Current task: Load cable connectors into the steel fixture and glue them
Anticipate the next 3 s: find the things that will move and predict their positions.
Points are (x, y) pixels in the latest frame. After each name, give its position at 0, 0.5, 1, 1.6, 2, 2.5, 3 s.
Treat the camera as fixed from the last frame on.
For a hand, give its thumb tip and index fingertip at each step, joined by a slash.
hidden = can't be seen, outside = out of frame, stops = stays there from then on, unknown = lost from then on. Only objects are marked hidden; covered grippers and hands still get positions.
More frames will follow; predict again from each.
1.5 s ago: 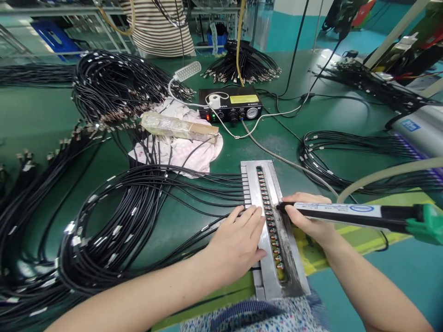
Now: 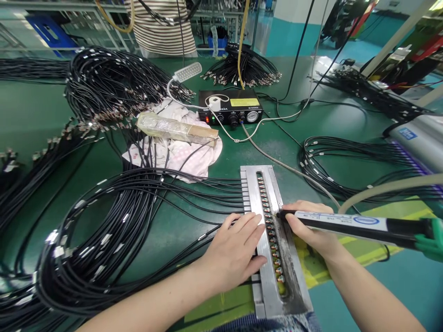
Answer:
black glue dispenser syringe with white label: (353, 224) (357, 226) (367, 249) (356, 242) (356, 243) (366, 252) (360, 251)
left hand: (265, 256)/(266, 228) (266, 257)/(266, 228) (266, 258)/(268, 246) stops
right hand: (286, 213)/(282, 211) (291, 215)/(286, 213) (295, 225)/(290, 222) (290, 222)/(285, 219) (290, 224)/(286, 220) (295, 228)/(290, 225) (291, 229)/(286, 225)

